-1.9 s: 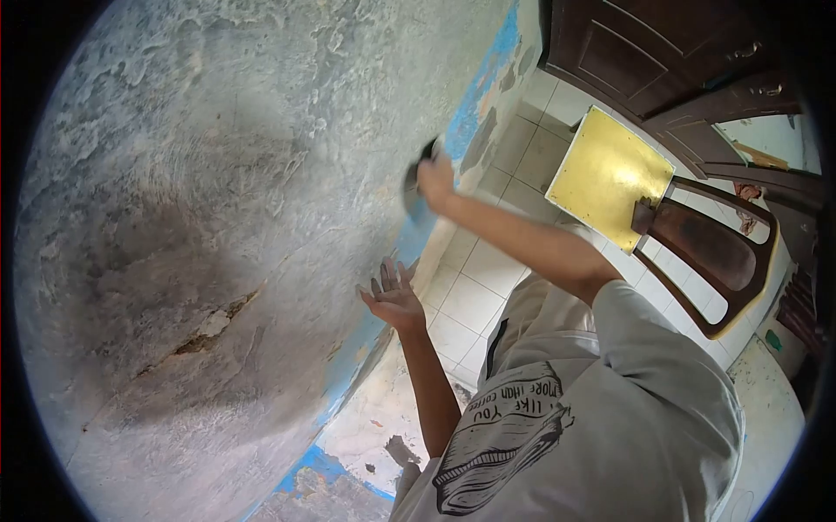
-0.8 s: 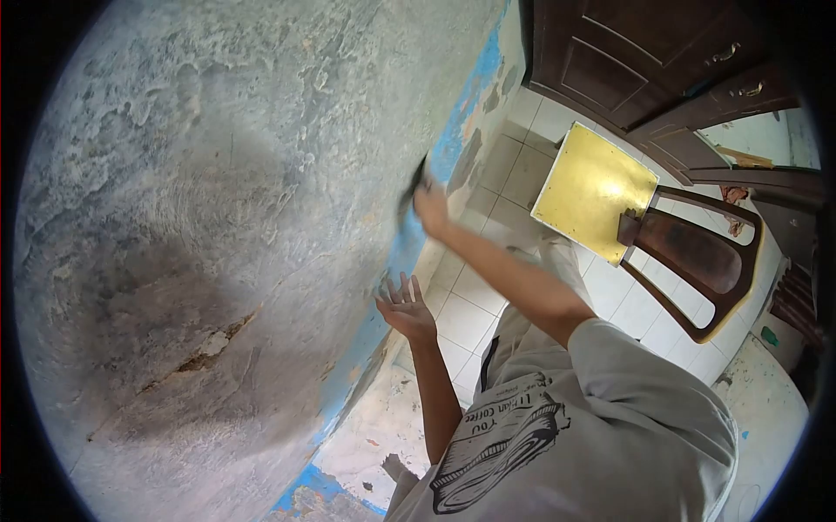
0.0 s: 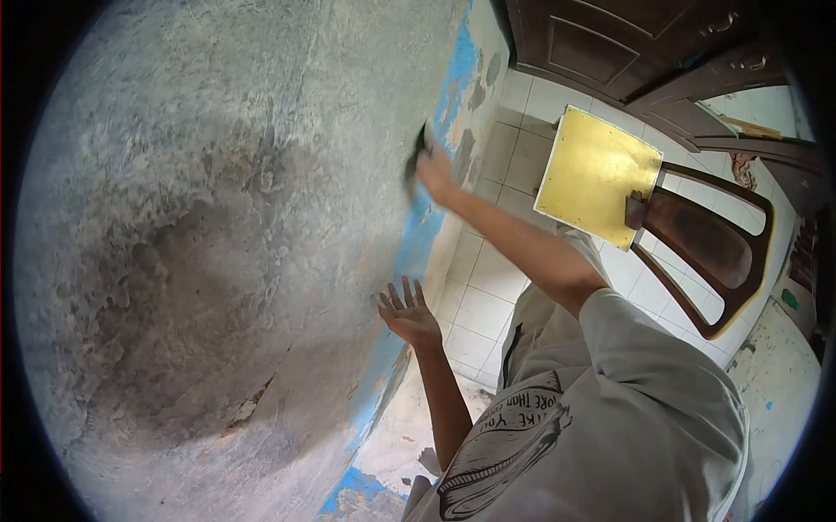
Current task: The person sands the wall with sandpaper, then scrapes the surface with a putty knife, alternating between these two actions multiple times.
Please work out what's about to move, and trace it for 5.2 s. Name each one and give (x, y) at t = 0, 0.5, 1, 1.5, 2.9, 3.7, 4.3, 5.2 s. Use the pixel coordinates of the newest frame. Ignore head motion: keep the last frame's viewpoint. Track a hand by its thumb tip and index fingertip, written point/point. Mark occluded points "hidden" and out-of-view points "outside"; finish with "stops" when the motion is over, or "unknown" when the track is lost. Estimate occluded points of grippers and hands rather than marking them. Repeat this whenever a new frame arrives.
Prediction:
folded brown sandpaper sheet: (426, 142) (437, 102) (448, 71) (458, 54) (453, 59) (447, 61) (428, 151) (417, 188)
left hand: (378, 303)/(382, 295) (373, 279)/(383, 280) (390, 250)/(388, 261) (396, 236)/(397, 247) (393, 219)/(396, 225) (386, 251)/(394, 253) (375, 287)/(390, 269) (367, 333)/(383, 306)
right hand: (420, 167)/(425, 145) (430, 125)/(435, 100) (439, 100)/(444, 75) (452, 79)/(459, 50) (455, 82)/(456, 40) (446, 85)/(453, 47) (432, 172)/(426, 132) (406, 214)/(414, 176)

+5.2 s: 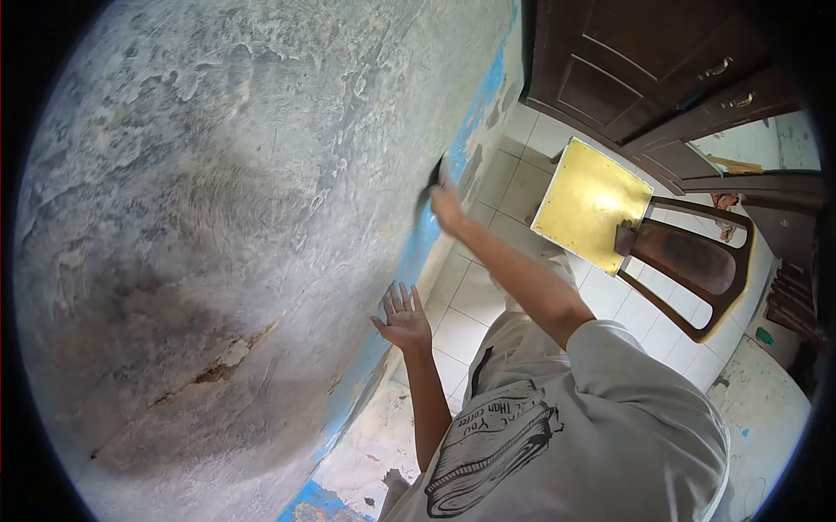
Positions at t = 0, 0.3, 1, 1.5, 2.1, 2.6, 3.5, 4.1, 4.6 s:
folded brown sandpaper sheet: (441, 176) (425, 204) (414, 240) (427, 215) (434, 188) (440, 170) (518, 215) (513, 323) (449, 415)
left hand: (367, 316)/(385, 293) (360, 322)/(378, 297) (368, 332)/(387, 317) (355, 329)/(374, 305) (363, 327)/(379, 301) (380, 306)/(392, 288) (490, 237)/(488, 237) (500, 342)/(491, 348) (441, 424)/(447, 410)
right hand: (428, 198)/(440, 166) (420, 225)/(428, 191) (417, 253)/(423, 211) (426, 233)/(434, 191) (431, 206)/(444, 167) (438, 181)/(444, 153) (538, 215)/(519, 207) (515, 334)/(498, 318) (450, 425)/(435, 408)

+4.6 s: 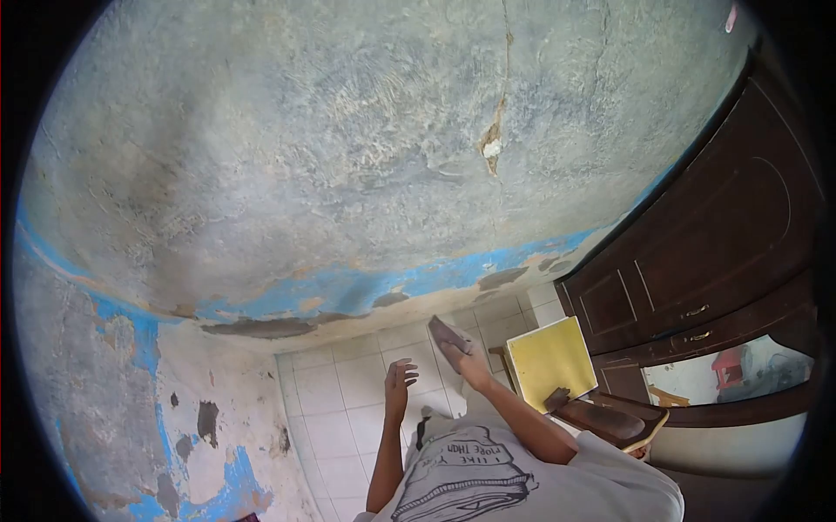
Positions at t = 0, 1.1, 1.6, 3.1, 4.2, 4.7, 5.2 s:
folded brown sandpaper sheet: (449, 339) (477, 189) (446, 194) (448, 196) (448, 198) (446, 198) (438, 196)
left hand: (402, 362)/(410, 360) (355, 239)/(343, 227) (345, 218)/(301, 199) (355, 226)/(308, 206) unknown
right hand: (445, 347)/(441, 329) (471, 205)/(471, 173) (448, 206)/(450, 174) (442, 206)/(442, 176) (451, 216)/(447, 176) stops

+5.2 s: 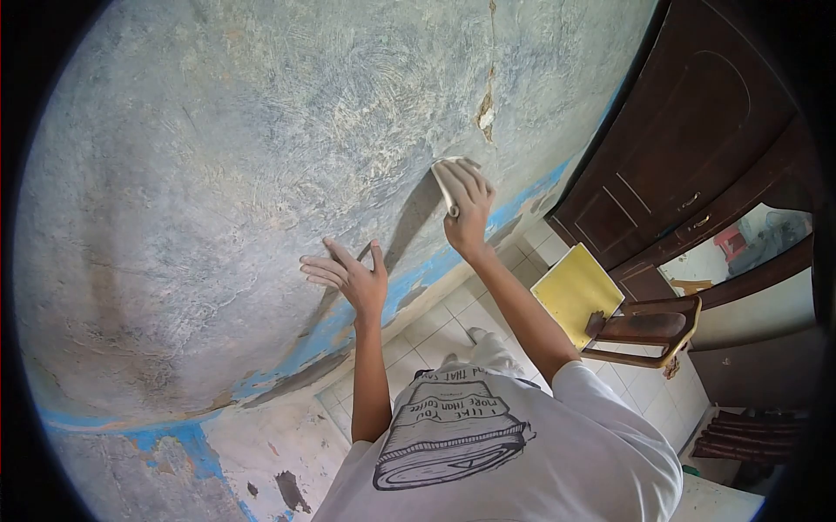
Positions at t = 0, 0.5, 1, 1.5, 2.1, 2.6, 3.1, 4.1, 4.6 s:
folded brown sandpaper sheet: (453, 183) (455, 182) (456, 181) (471, 180) (450, 301) (490, 290) (505, 357) (416, 309) (360, 267)
left hand: (377, 244)/(320, 241) (376, 245)/(321, 240) (378, 247)/(325, 240) (383, 247)/(324, 241) (432, 297)/(429, 296) (476, 286)/(463, 296) (495, 363)/(487, 374) (398, 372)/(398, 374) (290, 356)/(285, 352)
right hand: (467, 197)/(451, 163) (466, 198)/(449, 164) (461, 197)/(450, 162) (471, 198)/(461, 159) (444, 310)/(445, 297) (487, 293)/(482, 280) (505, 358)/(492, 348) (412, 315)/(395, 296) (361, 276)/(349, 249)

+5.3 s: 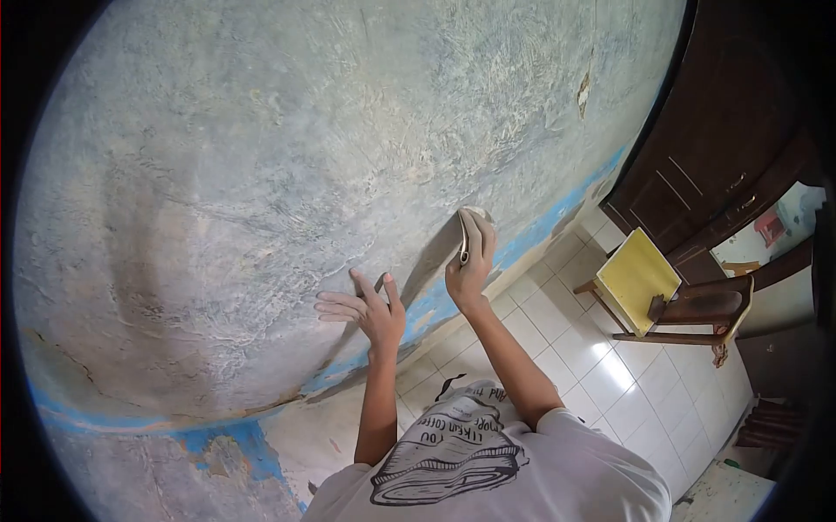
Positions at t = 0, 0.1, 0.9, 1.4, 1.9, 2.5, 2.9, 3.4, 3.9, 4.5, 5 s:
folded brown sandpaper sheet: (472, 232) (462, 234) (456, 239) (451, 239) (454, 234) (443, 230) (450, 223) (470, 233) (460, 230) (462, 229) (467, 239)
left hand: (389, 279)/(347, 266) (391, 278)/(348, 265) (386, 281)/(351, 268) (392, 285)/(351, 272) (393, 284)/(347, 272) (393, 285)/(352, 272) (395, 286)/(353, 274) (395, 288)/(353, 276) stops
right hand: (454, 244)/(460, 211) (450, 247)/(455, 212) (451, 256)/(447, 215) (438, 255)/(440, 219) (446, 256)/(446, 216) (442, 256)/(436, 213) (441, 247)/(440, 211) (450, 246)/(451, 218) (450, 252)/(450, 214) (456, 253)/(446, 220) (456, 256)/(449, 222)

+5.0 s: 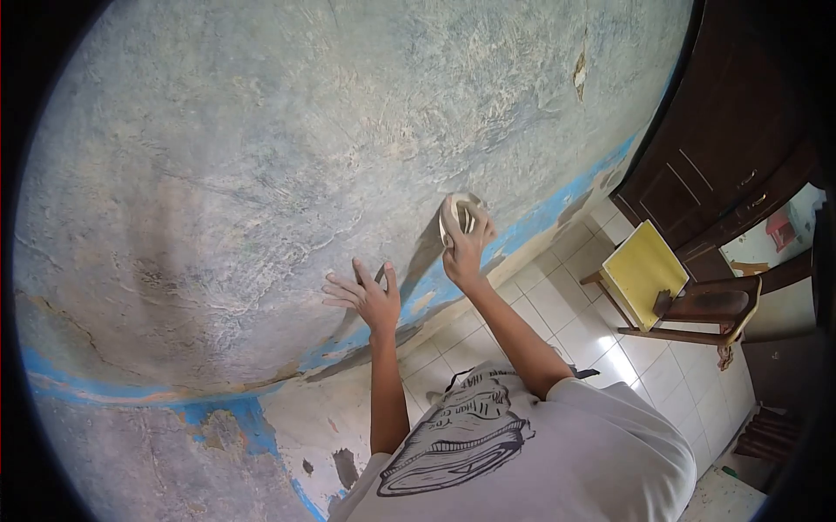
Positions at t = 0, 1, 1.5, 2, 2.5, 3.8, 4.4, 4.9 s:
folded brown sandpaper sheet: (458, 218) (474, 276) (515, 349) (525, 400) (602, 295) (422, 199) (433, 185) (450, 199)
left hand: (388, 267)/(351, 258) (474, 307)/(469, 301) (490, 365)/(487, 350) (514, 415)/(516, 392) (594, 303)/(588, 286) (461, 179)/(428, 178) (467, 164)/(431, 160) (477, 173)/(446, 165)
right hand: (447, 235)/(439, 201) (478, 286)/(464, 272) (524, 368)/(522, 359) (538, 411)/(547, 405) (611, 312)/(620, 316) (568, 164)/(567, 181) (549, 161)/(556, 141) (546, 162)/(557, 139)

